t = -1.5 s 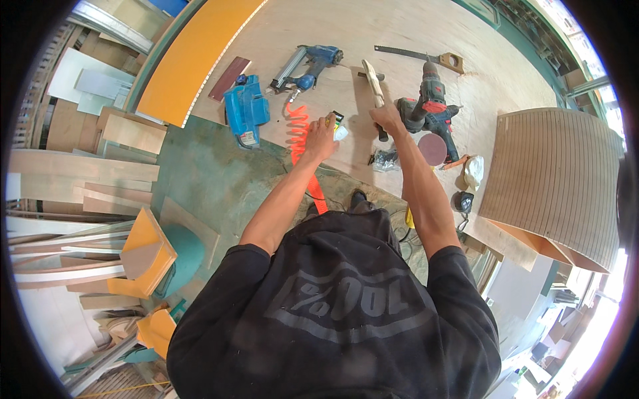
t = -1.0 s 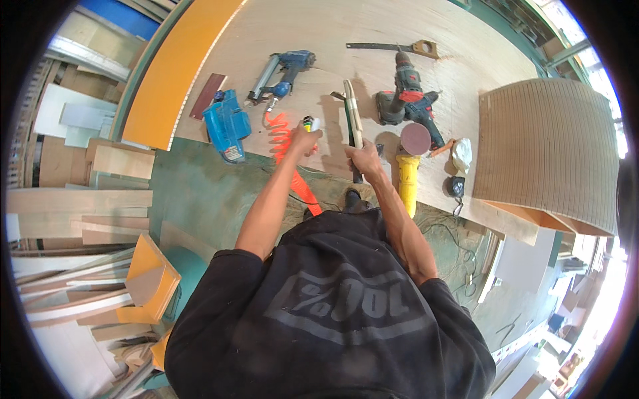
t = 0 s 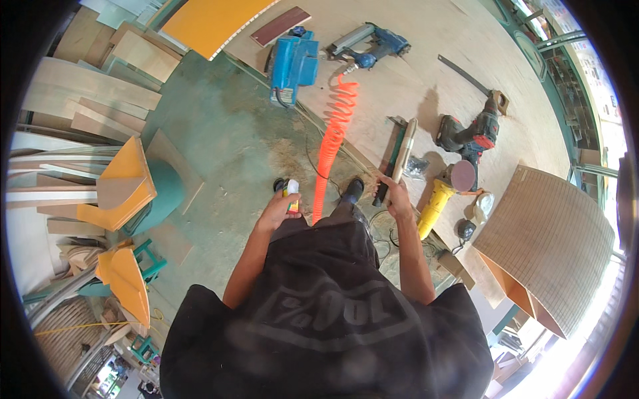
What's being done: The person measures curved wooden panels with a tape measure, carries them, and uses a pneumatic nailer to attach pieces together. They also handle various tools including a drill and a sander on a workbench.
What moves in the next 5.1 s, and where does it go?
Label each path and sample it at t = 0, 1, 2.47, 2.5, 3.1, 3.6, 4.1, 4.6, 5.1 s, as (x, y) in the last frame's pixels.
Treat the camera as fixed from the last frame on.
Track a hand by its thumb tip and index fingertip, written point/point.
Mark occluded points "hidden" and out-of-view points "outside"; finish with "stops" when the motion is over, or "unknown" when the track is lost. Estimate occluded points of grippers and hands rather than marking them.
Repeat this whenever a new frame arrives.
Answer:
small glue bottle with yellow label: (293, 198) (228, 169) (319, 104) (321, 104) (322, 107) (323, 103) (319, 108) stops
hammer with green and black handle: (391, 160) (276, 169) (326, 108) stops
long wooden sanding block: (404, 150) (283, 160) (334, 111) stops
left hand: (299, 194)/(297, 194) (241, 173)/(239, 172) (326, 99)/(325, 101) (327, 98)/(326, 101) (324, 99)/(325, 94) (326, 108)/(325, 100) (303, 127)/(302, 121) (284, 154)/(284, 152) (283, 156)/(284, 155)
right hand: (383, 176)/(382, 175) (278, 183)/(280, 184) (322, 127)/(328, 118) (320, 131)/(326, 121) (317, 156)/(322, 149) (309, 167)/(312, 158) (332, 204)/(338, 193) (407, 160)/(434, 160) (423, 161)/(429, 159)

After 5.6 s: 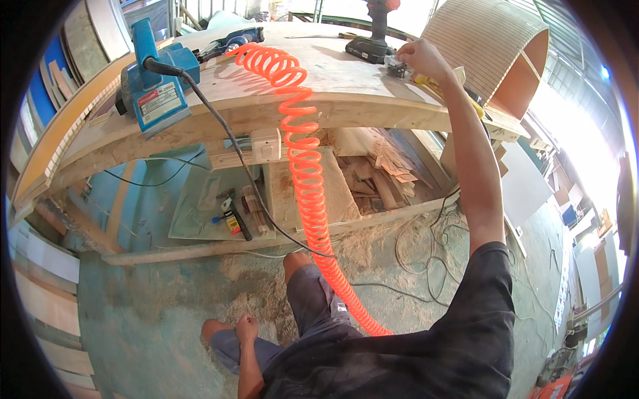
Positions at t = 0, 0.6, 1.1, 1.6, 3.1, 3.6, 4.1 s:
clear plastic bag of screws: (396, 67) (378, 65) (381, 74) (385, 73) (375, 77) stops
blue pneumatic nail gun: (232, 42) (232, 42) (232, 42) (232, 42) (233, 34) (272, 11) outside
orange coiled air hose: (309, 190) (309, 190) (309, 190) (309, 190) (309, 190) (398, 235) (418, 372)
black power cord: (250, 180) (250, 180) (250, 180) hidden (309, 129) (279, 112) (285, 214)
left hand: (252, 319)/(251, 318) (257, 320)/(256, 321) (275, 336)/(275, 335) (273, 352)/(267, 353) outside (207, 1)/(235, 16) (247, 46)/(265, 48)
right hand: (403, 56)/(400, 56) (394, 50)/(390, 47) (392, 63)/(393, 67) (393, 78)/(388, 83) (238, 62)/(259, 62) (262, 50)/(283, 46) outside

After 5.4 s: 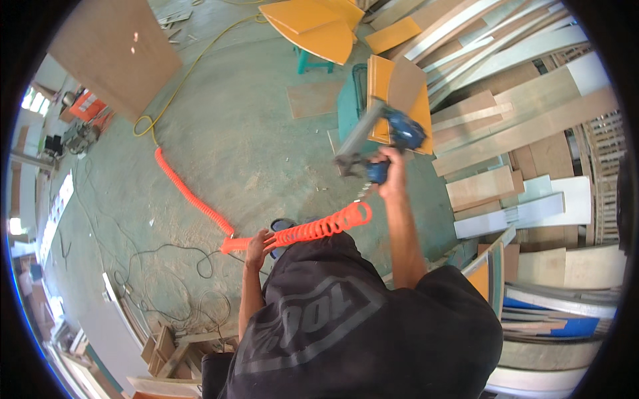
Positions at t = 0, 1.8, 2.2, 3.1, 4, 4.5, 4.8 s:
blue pneumatic nail gun: (384, 140) (412, 74) (397, 59) (317, 17) (314, 24) (305, 10) hidden
orange coiled air hose: (262, 240) (306, 98) (289, 85) (276, 74) (266, 86) (213, 135) (213, 135)
left hand: (260, 232)/(266, 229) (308, 209)/(305, 211) (269, 157)/(268, 158) (278, 138)/(279, 145) (305, 107)/(311, 115) (328, 137)/(333, 141) (329, 188)/(333, 187)
right hand: (385, 147)/(386, 150) (412, 85)/(412, 88) (400, 73)/(400, 76) (318, 24)/(318, 25) (319, 31)/(319, 36) (303, 53)/(307, 54) (278, 81)/(281, 82)

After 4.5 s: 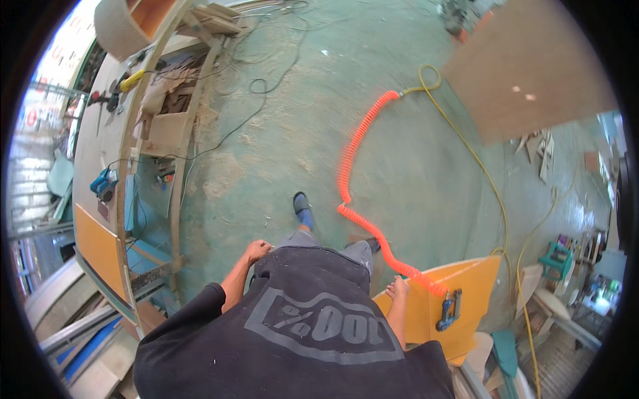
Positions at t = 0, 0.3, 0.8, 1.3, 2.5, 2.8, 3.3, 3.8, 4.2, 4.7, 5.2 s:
blue electric planer: (103, 184) (103, 184) (103, 184) (103, 184) (103, 184) (103, 184) (111, 192) (108, 170) (143, 56) outside outside
black power cord: (225, 140) (225, 140) (225, 140) (225, 140) (225, 140) (225, 140) (225, 140) (225, 140) (225, 140) outside outside
yellow angle grinder with sanding disc: (130, 81) (130, 81) (130, 81) (130, 81) (154, 32) (185, 7) (290, 21) (455, 74) (562, 37) hidden hidden
left hand: (269, 244)/(267, 247) (232, 217)/(234, 222) (252, 190)/(254, 194) (156, 98)/(160, 98) (174, 31)/(168, 40) (195, 14)/(186, 20) (105, 194)/(107, 200) (106, 172)/(108, 175) (140, 68)/(141, 70) outside outside
right hand: (396, 277)/(393, 281) (364, 232)/(364, 234) (353, 175)/(353, 179) (304, 76)/(306, 79) (233, 2)/(237, 8) (192, 14)/(191, 21) (297, 15)/(293, 21) (459, 57)/(464, 66) unknown

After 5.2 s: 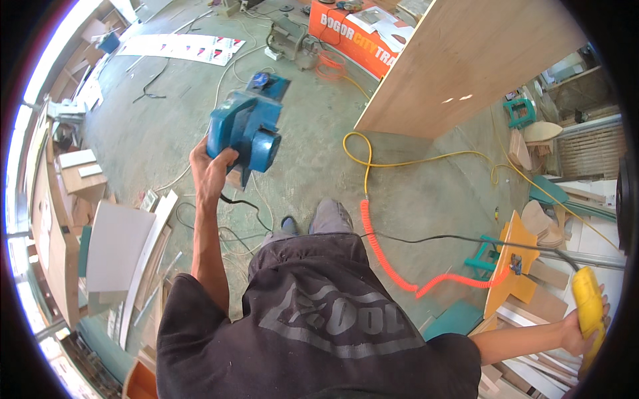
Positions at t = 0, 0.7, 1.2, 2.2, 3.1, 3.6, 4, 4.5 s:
blue electric planer: (248, 127) (339, 34) (343, 74) (349, 86) (355, 78) hidden hidden hidden
black power cord: (255, 207) (292, 86) (308, 133) (322, 116) hidden hidden hidden hidden
yellow angle grinder with sanding disc: hidden (370, 54) (349, 92) (347, 105) (355, 93) hidden hidden hidden
left hand: (233, 151)/(232, 141) (327, 44)/(326, 41) (337, 80)/(336, 78) (340, 94)/(337, 91) (329, 109)/(325, 108) (349, 178)/(346, 174) (336, 256)/(338, 251) (332, 334)/(336, 329)

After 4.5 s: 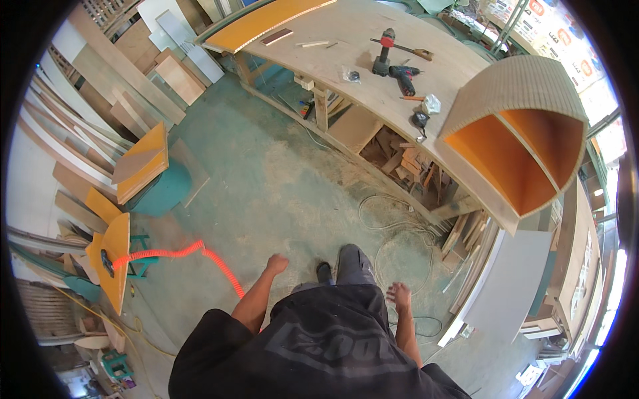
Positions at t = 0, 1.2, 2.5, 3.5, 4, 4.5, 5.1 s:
clear plastic bag of screws: (351, 75) (352, 72) (302, 43) (297, 39) stops
pencil and thin wooden strip: (316, 44) (320, 47) (285, 38) stops
red and black cordless drill: (384, 51) (384, 51) (384, 51) (360, 34) (299, 4) (294, 3) (301, 4)
dark blue cordless drill: (403, 77) (403, 77) (403, 77) (398, 71) (323, 30) (314, 21) (317, 23)
left hand: (287, 260)/(284, 262) (336, 58)/(335, 47) (298, 45)/(296, 40) (361, 49)/(364, 47) (299, 19)/(298, 20) (292, 21)/(295, 20) (344, 41)/(345, 35)
right hand: (395, 285)/(391, 285) (349, 85)/(356, 83) (310, 54)/(311, 55) (391, 89)/(408, 91) (323, 43)/(331, 38) (328, 38)/(335, 32) (419, 111)/(422, 115)

